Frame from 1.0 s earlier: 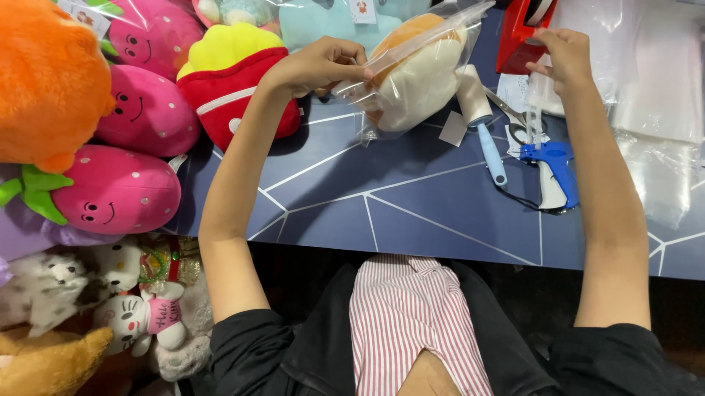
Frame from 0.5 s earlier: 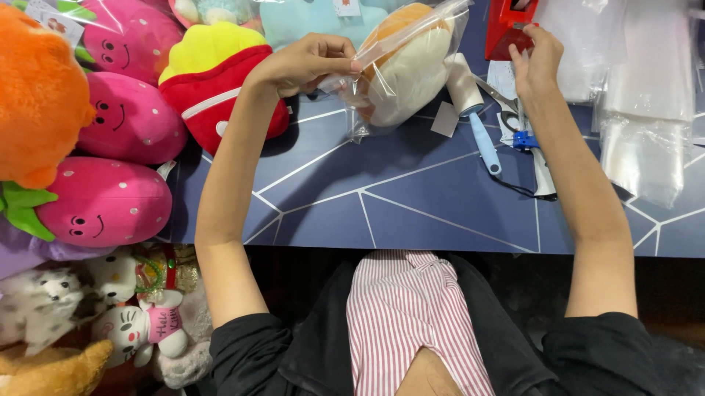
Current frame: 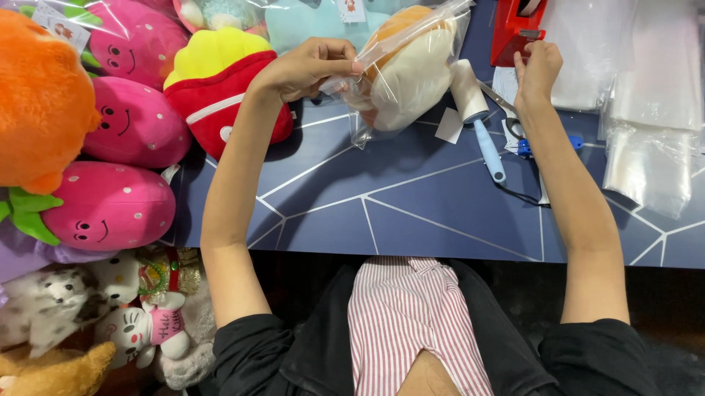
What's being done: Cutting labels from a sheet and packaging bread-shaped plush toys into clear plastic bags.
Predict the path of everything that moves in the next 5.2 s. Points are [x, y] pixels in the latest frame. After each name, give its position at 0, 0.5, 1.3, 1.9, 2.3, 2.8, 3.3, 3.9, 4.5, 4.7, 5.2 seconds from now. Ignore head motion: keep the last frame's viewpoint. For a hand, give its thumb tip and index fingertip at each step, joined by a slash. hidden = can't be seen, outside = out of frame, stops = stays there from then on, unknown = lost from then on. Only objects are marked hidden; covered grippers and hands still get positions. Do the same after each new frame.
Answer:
bread-shaped plush toy in clear plastic bag: [405, 68] [405, 69] [398, 72] [403, 70] [397, 65] [398, 63] [397, 63] [403, 62] [414, 60] [422, 65] [429, 71]
left hand: [364, 67]/[351, 76] [362, 68]/[352, 78] [378, 72]/[368, 80] [380, 73]/[364, 82] [365, 63]/[358, 71] [363, 61]/[354, 70] [362, 63]/[354, 70] [367, 66]/[358, 74] [392, 87]/[377, 1] [395, 66]/[407, 25] [402, 67]/[408, 36]
right hand: [530, 47]/[532, 49] [530, 41]/[529, 50] [386, 76]/[399, 26] [389, 73]/[383, 67] [394, 84]/[379, 48] [391, 81]/[376, 63] [389, 80]/[378, 72] [408, 78]/[383, 66] [425, 76]/[419, 62] [447, 96]/[447, 80] [414, 138]/[461, 77]

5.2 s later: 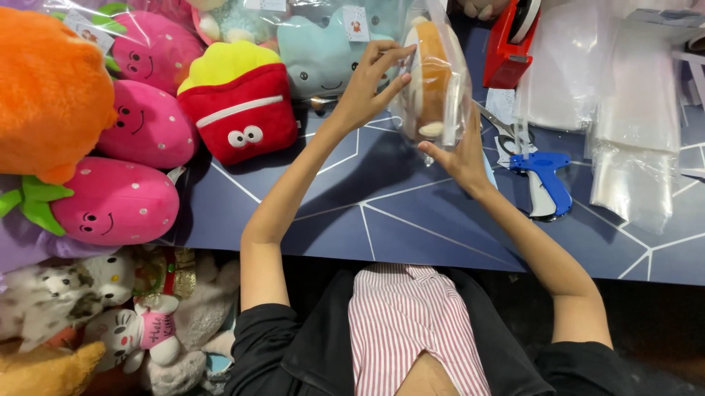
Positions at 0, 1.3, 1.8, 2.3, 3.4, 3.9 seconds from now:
bread-shaped plush toy in clear plastic bag: [434, 81] outside outside outside outside outside
left hand: [409, 76]/[415, 49] [356, 28]/outside [361, 7]/outside [359, 4]/outside [431, 70]/[436, 52] [403, 48]/[394, 24]
right hand: [418, 144]/[463, 89] [598, 10]/outside outside outside [463, 40]/[471, 23] [458, 39]/[461, 13]

